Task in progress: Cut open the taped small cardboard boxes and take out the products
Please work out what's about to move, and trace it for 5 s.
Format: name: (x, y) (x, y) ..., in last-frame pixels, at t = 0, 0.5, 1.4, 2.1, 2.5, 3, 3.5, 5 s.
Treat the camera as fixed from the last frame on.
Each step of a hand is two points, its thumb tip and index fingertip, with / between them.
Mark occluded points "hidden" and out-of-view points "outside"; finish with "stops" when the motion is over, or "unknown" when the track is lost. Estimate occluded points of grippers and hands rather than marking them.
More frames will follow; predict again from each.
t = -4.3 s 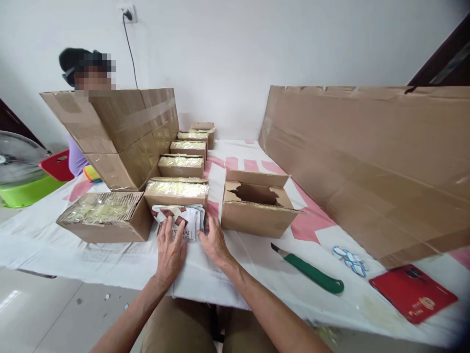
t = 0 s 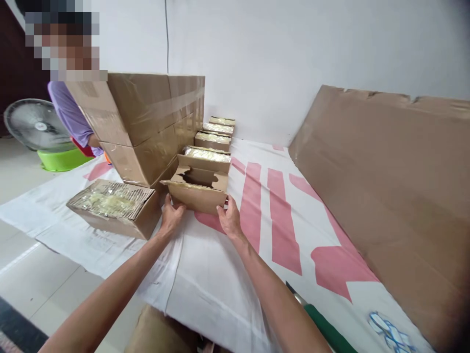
green utility knife: (319, 322) (319, 322) (319, 322) (369, 334) (235, 266) (230, 266) (227, 268) (329, 322)
taped box with corrugated flaps: (114, 207) (114, 207) (240, 289) (247, 291) (242, 294) (241, 295) (242, 297) (244, 290)
left hand: (186, 203)/(178, 191) (105, 218)/(85, 202) (205, 292)/(196, 260) (209, 278)/(212, 250) (206, 279)/(212, 247) (206, 280)/(210, 246) (205, 284)/(208, 245) (205, 283)/(206, 244)
right hand: (219, 207)/(223, 193) (186, 232)/(185, 221) outside/(310, 318) (377, 338)/(349, 306) (244, 278)/(244, 271) (255, 277)/(247, 278) (251, 275)/(244, 276) (347, 328)/(357, 345)

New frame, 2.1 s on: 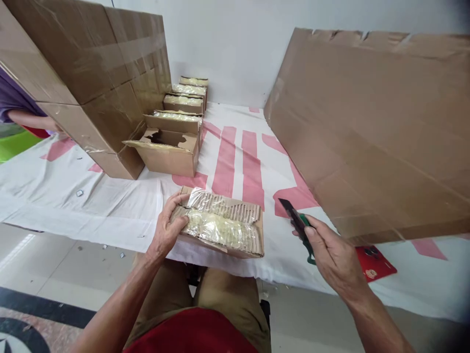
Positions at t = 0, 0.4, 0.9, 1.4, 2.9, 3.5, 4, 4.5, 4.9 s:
green utility knife: (300, 228) (206, 206) (201, 205) (199, 208) (273, 226) (221, 212) (284, 222) (281, 232) (278, 243)
left hand: (185, 217)/(188, 198) (183, 218)/(187, 196) (183, 219)/(185, 195) (182, 221)/(183, 195) (182, 221)/(182, 194) (182, 221)/(182, 194) (190, 224)/(191, 204) (194, 231)/(205, 216) (196, 225)/(204, 214)
right hand: (301, 227)/(289, 215) (213, 211)/(213, 207) (220, 207)/(216, 210) (218, 208)/(214, 211) (283, 225)/(288, 233) (232, 214)/(233, 214) (294, 226)/(283, 217) (237, 210)/(232, 201) (231, 203)/(228, 201)

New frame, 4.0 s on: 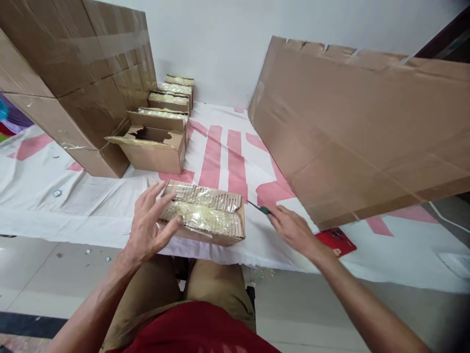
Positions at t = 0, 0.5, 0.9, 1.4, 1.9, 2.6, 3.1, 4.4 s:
green utility knife: (264, 211) (264, 221) (263, 229) stops
taped box with corrugated flaps: (203, 213) (209, 218) (207, 211) (203, 213) (201, 214) (201, 215) (194, 224) (185, 216)
left hand: (177, 216)/(177, 196) (181, 223)/(191, 208) (183, 216)/(191, 206) (175, 202)/(169, 199) (175, 205)/(166, 209) (158, 230)/(161, 225) (155, 238)/(157, 239) (156, 242)/(162, 237)
right hand: (273, 214)/(264, 208) (221, 201)/(217, 193) (217, 196)/(214, 194) (215, 198)/(212, 193) (214, 198)/(212, 196) (215, 196)/(215, 196) (208, 203)/(205, 193) (181, 245)/(179, 243)

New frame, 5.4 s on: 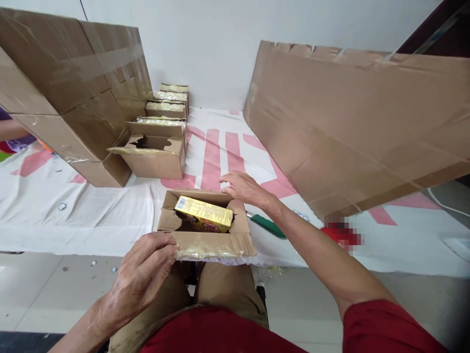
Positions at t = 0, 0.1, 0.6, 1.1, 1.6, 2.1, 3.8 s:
taped box with corrugated flaps: (206, 226) (206, 224) (207, 220) (213, 202) (215, 208) stops
yellow cartoon snack box: (204, 214) (204, 214) (201, 204) (264, 161) (232, 154) (191, 94) (158, 176)
left hand: (167, 254)/(177, 253) (168, 252)/(178, 251) (170, 250)/(180, 249) (191, 223)/(199, 216) (171, 204)/(159, 170) (121, 104)/(127, 91) (165, 182)/(153, 181)
right hand: (226, 186)/(220, 181) (227, 184)/(223, 185) (212, 210)/(211, 198) (303, 175)/(300, 157) (282, 151)/(268, 142) (262, 86)/(256, 58) (182, 155)/(186, 157)

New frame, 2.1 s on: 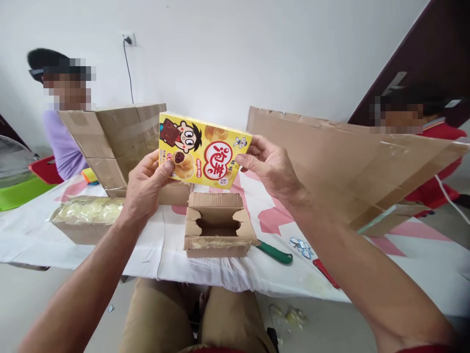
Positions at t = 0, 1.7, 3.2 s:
open empty cardboard box: hidden (170, 180) (174, 167)
yellow cartoon snack box: (203, 152) (169, 204) (169, 185)
left hand: (174, 159)/(171, 151) (175, 208)/(165, 208) (179, 186)/(172, 185)
right hand: (234, 155)/(234, 139) (191, 186)/(195, 187) (202, 163)/(202, 169)

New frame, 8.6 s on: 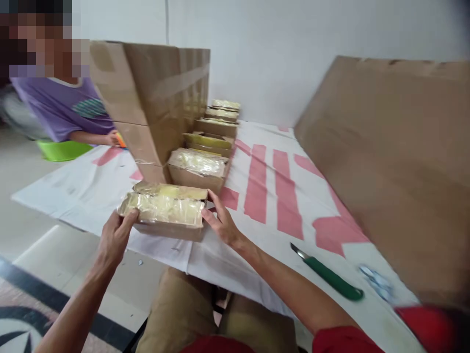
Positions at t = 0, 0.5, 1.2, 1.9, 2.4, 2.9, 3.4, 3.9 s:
green utility knife: (328, 275) (330, 278) (338, 262) (323, 262) (314, 261) (318, 275) hidden hidden
yellow-taped cardboard box: (166, 210) (261, 251) (266, 252) (257, 251) (264, 251) (267, 256) (272, 274) (264, 266)
left hand: (146, 213)/(144, 214) (226, 242)/(209, 222) (239, 235)/(235, 219) (234, 237)/(233, 220) (233, 237)/(232, 220) (229, 246)/(221, 231) (232, 269)/(215, 263) (223, 268)/(219, 261)
right hand: (202, 209)/(204, 189) (338, 285)/(327, 266) (360, 276)/(338, 261) unknown

